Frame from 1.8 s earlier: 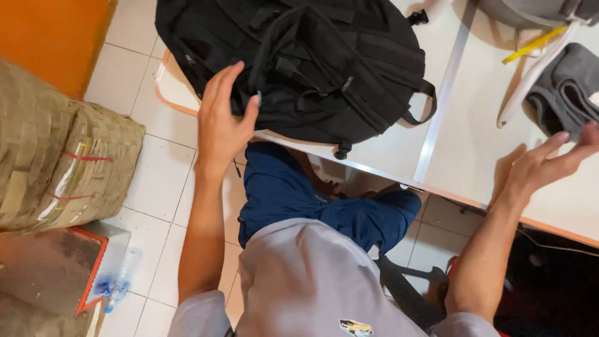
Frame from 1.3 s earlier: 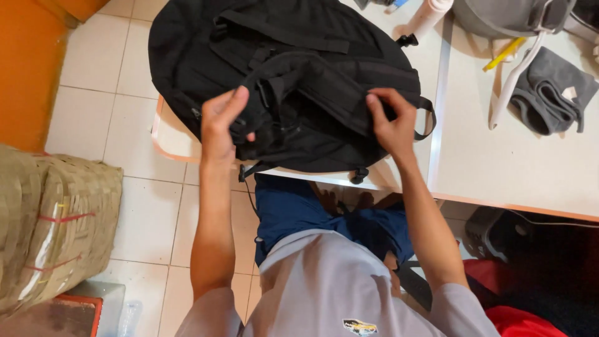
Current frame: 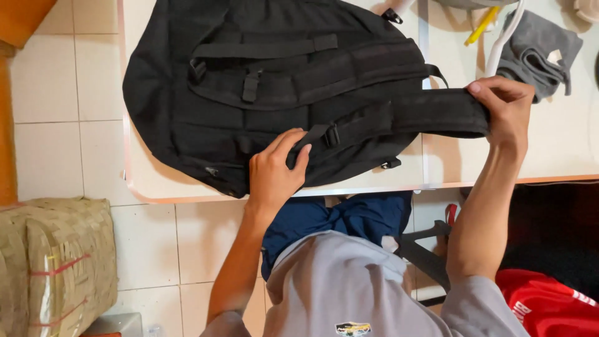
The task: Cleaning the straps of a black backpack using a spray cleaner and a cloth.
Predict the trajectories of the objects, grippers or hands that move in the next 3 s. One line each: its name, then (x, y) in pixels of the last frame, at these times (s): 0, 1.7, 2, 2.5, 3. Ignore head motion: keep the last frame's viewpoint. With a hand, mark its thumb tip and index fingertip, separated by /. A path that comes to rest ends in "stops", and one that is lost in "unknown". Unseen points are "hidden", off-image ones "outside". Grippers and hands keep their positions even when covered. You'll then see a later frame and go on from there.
black backpack: (276, 89) (280, 102) (283, 100) (286, 98) (286, 94)
white spray cleaner bottle: (402, 4) (573, 131) (436, 137) (414, 125) (388, 137)
left hand: (305, 146)/(305, 134) (306, 137)/(312, 130) (299, 132)/(299, 131) (298, 112)/(295, 106) (342, 130)/(346, 119)
right hand: (470, 85)/(470, 89) outside (406, 140)/(459, 93) (391, 119)/(423, 79) (368, 142)/(377, 108)

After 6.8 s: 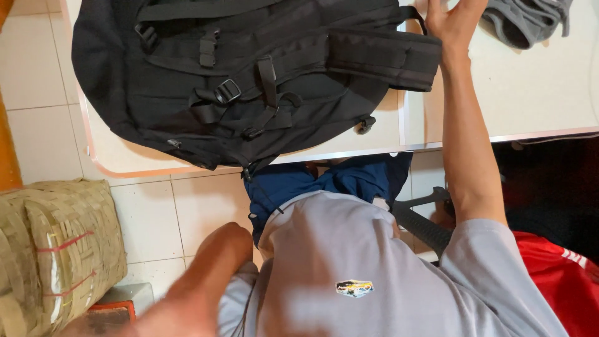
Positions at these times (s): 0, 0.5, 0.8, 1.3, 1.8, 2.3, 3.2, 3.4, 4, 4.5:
black backpack: (239, 66) (239, 66) (241, 79) (249, 76) (236, 77) (237, 69) (237, 70) (237, 68) (238, 67) (239, 61)
white spray cleaner bottle: hidden outside outside outside outside (355, 77) (332, 85) (331, 85) (332, 85) (348, 73)

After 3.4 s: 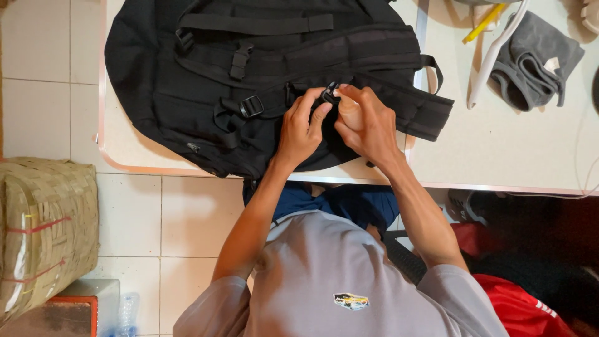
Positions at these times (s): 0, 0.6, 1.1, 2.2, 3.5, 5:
black backpack: (264, 80) (265, 79) (268, 73) (274, 67) (271, 63) (266, 73)
white spray cleaner bottle: (349, 110) (350, 111) (371, 103) (473, 39) stops
gray cloth with white tag: (534, 64) (534, 64) (534, 64) (534, 64) outside (417, 132)
right hand: (339, 116)/(342, 88) (340, 115)/(343, 87) (350, 112)/(369, 72) (522, 57)/(538, 45) outside (360, 71)/(360, 73)

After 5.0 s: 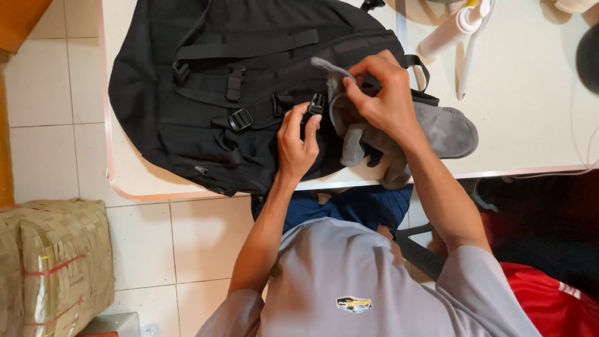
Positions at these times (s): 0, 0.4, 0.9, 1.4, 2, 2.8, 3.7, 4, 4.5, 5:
black backpack: (257, 94) (260, 95) (262, 89) (265, 90) (268, 88) stops
gray cloth with white tag: (407, 131) (395, 134) (393, 134) (391, 138) (396, 140) (389, 143) stops
right hand: (346, 81)/(346, 83) (324, 103)/(326, 90) (335, 76)/(331, 79) (324, 105)/(325, 90) (336, 104)/(337, 94) (335, 106)/(331, 101) (328, 112)/(330, 99) (338, 102)/(336, 95) (329, 111)/(329, 95) (332, 103)/(331, 93)

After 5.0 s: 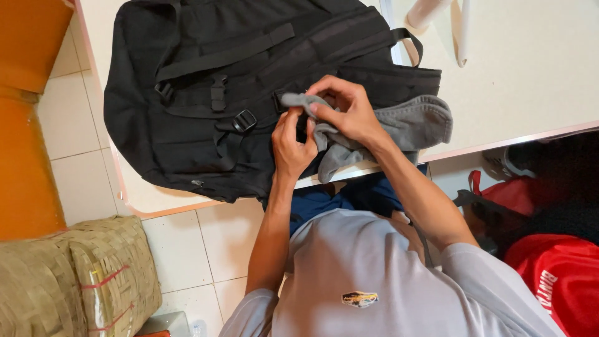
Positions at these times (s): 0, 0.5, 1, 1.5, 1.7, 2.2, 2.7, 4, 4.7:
black backpack: (249, 95) (249, 96) (257, 95) (264, 94) (264, 93) (266, 88) (267, 89) (261, 90) (262, 90)
left hand: (308, 118)/(308, 107) (311, 116)/(310, 106) (310, 116)/(311, 107) (313, 112)/(316, 105) (309, 112)/(316, 112) (275, 97)/(297, 114) (285, 95)/(310, 109) (296, 108)/(305, 110) (301, 106)/(307, 112)
right hand: (311, 100)/(309, 90) (320, 96)/(320, 86) (345, 82)/(347, 79) (315, 106)/(317, 89) (330, 94)/(336, 89) (311, 99)/(313, 86) (309, 100)/(305, 90) (329, 82)/(329, 76) (314, 94)/(313, 86)

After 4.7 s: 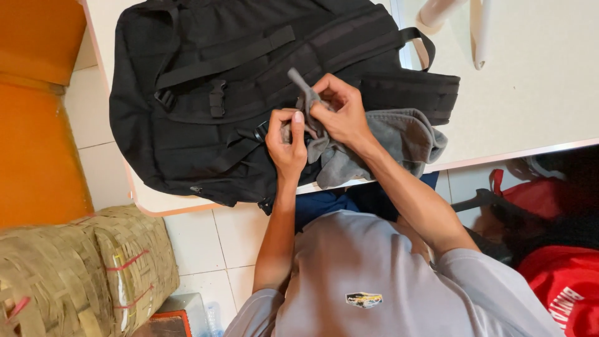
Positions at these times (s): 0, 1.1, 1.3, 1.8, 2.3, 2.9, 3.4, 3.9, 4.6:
black backpack: (255, 98) (263, 99) (253, 106) (245, 110) (247, 107) (241, 113) (238, 127) (233, 146) (246, 120)
gray cloth with white tag: (379, 140) (378, 140) (364, 142) (364, 141) (367, 158) (363, 157) (382, 145) (386, 137) (391, 127)
left hand: (295, 114)/(301, 120) (285, 115)/(293, 115) (263, 128)/(254, 108) (270, 130)/(271, 102) (312, 124)/(304, 107) (313, 128)/(308, 113) (260, 135)/(259, 112) (226, 131)/(220, 114) (243, 122)/(249, 105)
right hand: (310, 101)/(309, 93) (340, 83)/(337, 82) (344, 89)/(342, 88) (331, 97)/(331, 92) (317, 119)/(322, 107) (318, 123)/(321, 113) (416, 94)/(424, 80) unknown

